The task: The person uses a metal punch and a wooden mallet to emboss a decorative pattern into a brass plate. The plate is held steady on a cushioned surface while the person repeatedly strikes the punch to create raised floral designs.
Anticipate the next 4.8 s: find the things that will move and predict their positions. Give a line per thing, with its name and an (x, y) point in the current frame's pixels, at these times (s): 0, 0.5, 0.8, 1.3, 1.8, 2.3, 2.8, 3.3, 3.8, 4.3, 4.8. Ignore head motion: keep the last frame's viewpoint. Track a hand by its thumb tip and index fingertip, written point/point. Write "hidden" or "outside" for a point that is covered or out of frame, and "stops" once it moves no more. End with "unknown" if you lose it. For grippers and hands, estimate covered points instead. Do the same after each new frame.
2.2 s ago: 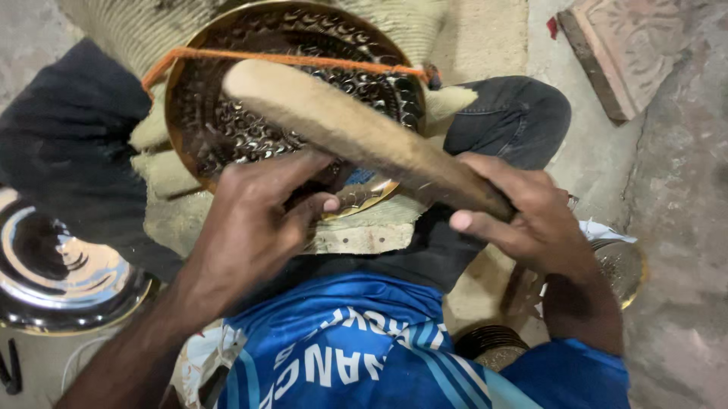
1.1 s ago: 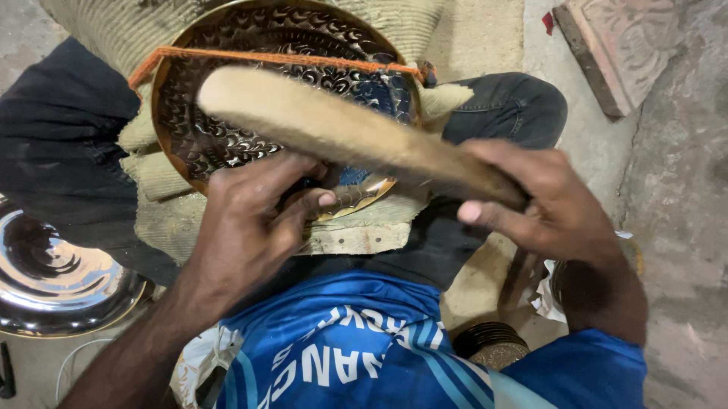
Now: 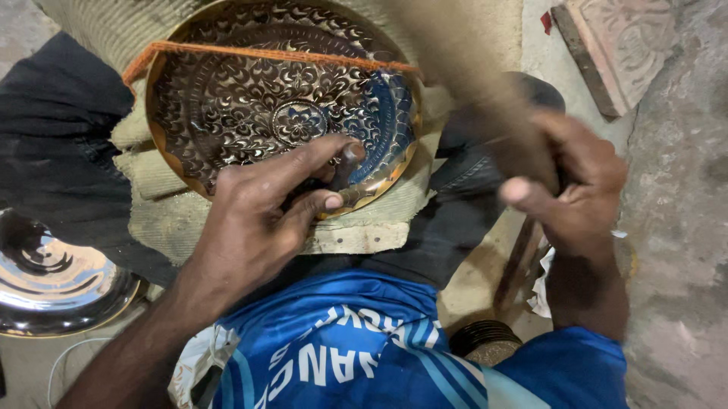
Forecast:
wooden mallet: (478, 74) (361, 127) (434, 82) (443, 96) (368, 123) (373, 109) (477, 70) (473, 69) (369, 108) (375, 103) (394, 80)
metal punch: (347, 162) (334, 174) (344, 158) (345, 156) (340, 167) (348, 163) (350, 154) (354, 154) (350, 161) (350, 159) (359, 156)
left hand: (333, 198)/(346, 145) (334, 185)/(341, 146) (334, 190)/(337, 137) (338, 189)/(344, 135) (330, 179)/(341, 148) (342, 188)/(350, 140) (340, 189)/(342, 131) (342, 185)/(345, 130) (343, 186)/(348, 133) (344, 183)/(348, 131) (346, 181)/(356, 134)
right hand: (497, 188)/(506, 122) (461, 210)/(453, 150) (486, 181)/(492, 116) (485, 202)/(480, 143) (464, 208)/(452, 152) (483, 204)/(479, 141) (508, 174)/(499, 118) (509, 176)/(497, 117) (490, 208)/(475, 148) (484, 194)/(473, 128) (502, 186)/(500, 117)

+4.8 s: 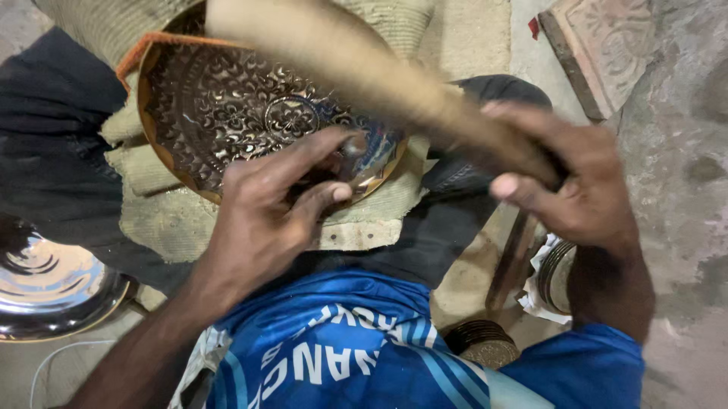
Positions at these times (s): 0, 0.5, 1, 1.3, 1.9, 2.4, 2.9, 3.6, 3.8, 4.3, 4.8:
wooden mallet: (387, 82) (514, 74) (363, 109) (374, 84) (359, 117) (374, 105) (511, 61) (531, 50) (371, 74) (470, 53) (391, 71)
left hand: (339, 182)/(349, 135) (348, 187)/(348, 130) (347, 182)/(346, 154) (350, 180)/(349, 131) (349, 185)/(345, 156) (349, 185)/(352, 134) (353, 188)/(354, 129) (357, 183)/(355, 126) (354, 179)/(351, 126) stops
right hand: (492, 187)/(490, 119) (526, 169)/(532, 78) (517, 177)/(523, 114) (501, 179)/(500, 111) (480, 203)/(467, 138) (493, 191)/(486, 123) (517, 151)/(547, 65) (527, 145)/(551, 63) (512, 160)/(508, 97) (500, 147)/(512, 61) (509, 159)/(510, 93)

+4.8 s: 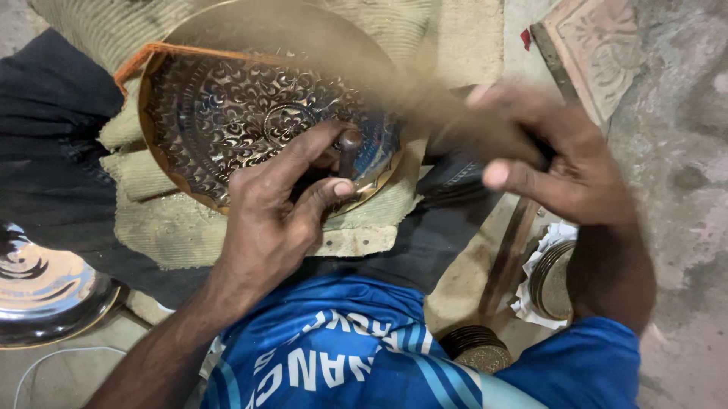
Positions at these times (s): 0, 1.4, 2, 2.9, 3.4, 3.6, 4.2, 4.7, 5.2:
wooden mallet: (387, 80) (517, 60) (398, 92) (484, 93) (461, 104) (453, 94) (364, 126) (420, 102) (475, 119)
metal punch: (348, 152) (270, 146) (345, 165) (324, 167) (324, 166) (324, 167) (327, 172) (337, 168) (337, 166)
left hand: (350, 185)/(345, 129) (293, 157)/(264, 98) (329, 199)/(348, 145) (317, 198)/(320, 141) (313, 197)/(316, 139) (313, 197)/(318, 145) (317, 192)/(326, 147) (312, 200)/(327, 155) (325, 198)/(333, 146)
right hand: (502, 167)/(502, 102) (415, 145)/(435, 135) (436, 202)/(461, 142) (469, 185)/(479, 135) (456, 186)/(462, 138) (457, 195)/(463, 141) (446, 218)/(441, 155) (454, 206)/(459, 146) (474, 194)/(466, 136)

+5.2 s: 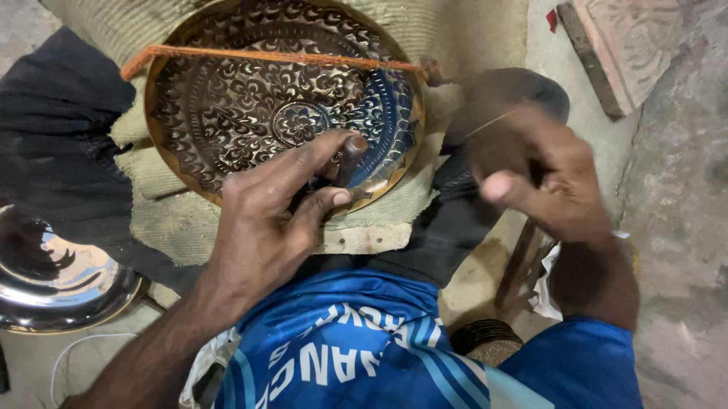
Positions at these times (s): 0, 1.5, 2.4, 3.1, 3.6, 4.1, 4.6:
wooden mallet: (495, 108) (463, 87) (407, 86) (375, 114) (386, 101) (473, 82) (491, 81)
left hand: (338, 190)/(346, 138) (333, 192)/(347, 143) (353, 198)/(361, 143) (352, 190)/(358, 140) (348, 184)/(355, 135) (347, 182)/(354, 135) (344, 191)/(352, 140)
right hand: (492, 187)/(484, 125) (506, 184)/(502, 105) (506, 194)/(505, 128) (480, 206)/(463, 138) (496, 199)/(491, 131) (514, 190)/(511, 122) (508, 184)/(503, 96)

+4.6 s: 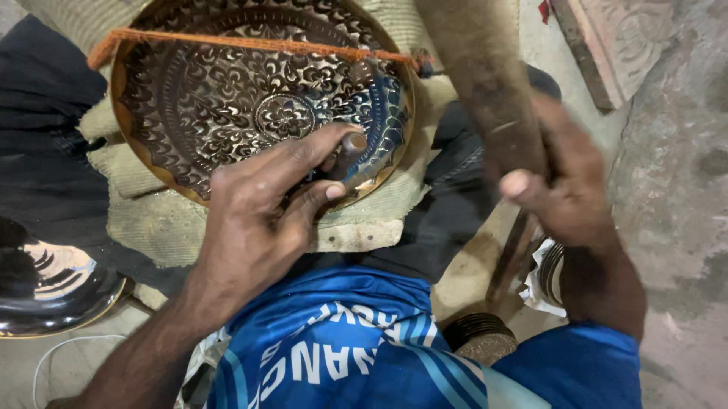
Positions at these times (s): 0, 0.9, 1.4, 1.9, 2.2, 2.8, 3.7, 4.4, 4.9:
wooden mallet: (483, 74) (503, 64) (458, 57) (505, 63) (363, 103) (386, 75) (527, 58) (451, 57) (518, 67)
metal punch: (349, 153) (345, 149) (344, 146) (347, 145) (345, 159) (348, 151) (354, 145) (358, 140) (361, 143)
left hand: (335, 187)/(342, 134) (343, 185)/(340, 126) (343, 176)/(337, 122) (343, 174)/(344, 120) (347, 180)/(344, 122) (349, 182)/(347, 127) (353, 178)/(347, 119) (358, 172)/(352, 114) (357, 176)/(356, 120)
right hand: (500, 178)/(496, 89) (509, 157)/(523, 68) (492, 183)/(472, 106) (524, 140)/(546, 27) (507, 188)/(500, 110) (510, 185)/(516, 107) (543, 149)/(573, 65) (517, 164)/(521, 74) (520, 157)/(532, 56)

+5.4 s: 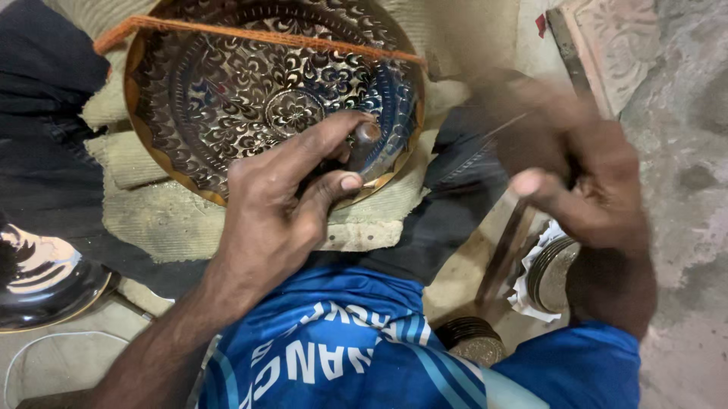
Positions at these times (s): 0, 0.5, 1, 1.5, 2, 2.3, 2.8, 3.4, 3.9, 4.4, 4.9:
wooden mallet: (500, 85) (381, 108) (535, 45) (434, 65) (477, 111) (413, 120) (463, 116) (383, 108) (482, 108) (382, 141) (405, 111)
metal punch: (363, 144) (358, 158) (256, 137) (312, 111) (338, 159) (339, 159) (331, 157) (336, 157) (340, 160) (336, 172) (349, 162)
embossed brass plate: (275, 95) (275, 95) (284, 89) (299, 84) (280, 96) stops
left hand: (356, 175)/(364, 120) (354, 177)/(357, 143) (283, 167)/(260, 117) (328, 162)/(330, 82) (319, 193)/(340, 137) (314, 185)/(337, 147) (314, 189)/(325, 131) (311, 177)/(332, 133) (310, 184)/(332, 141) (311, 181)/(337, 156) (323, 186)/(346, 147)
right hand: (532, 184)/(539, 107) (486, 203)/(480, 120) (434, 130)/(470, 104) (405, 159)/(441, 129) (442, 191)/(470, 149) (445, 214)/(460, 173) (451, 188)/(478, 136) (444, 210)/(461, 162) (453, 206)/(477, 143) (452, 226)/(466, 181) (457, 208)/(480, 158)

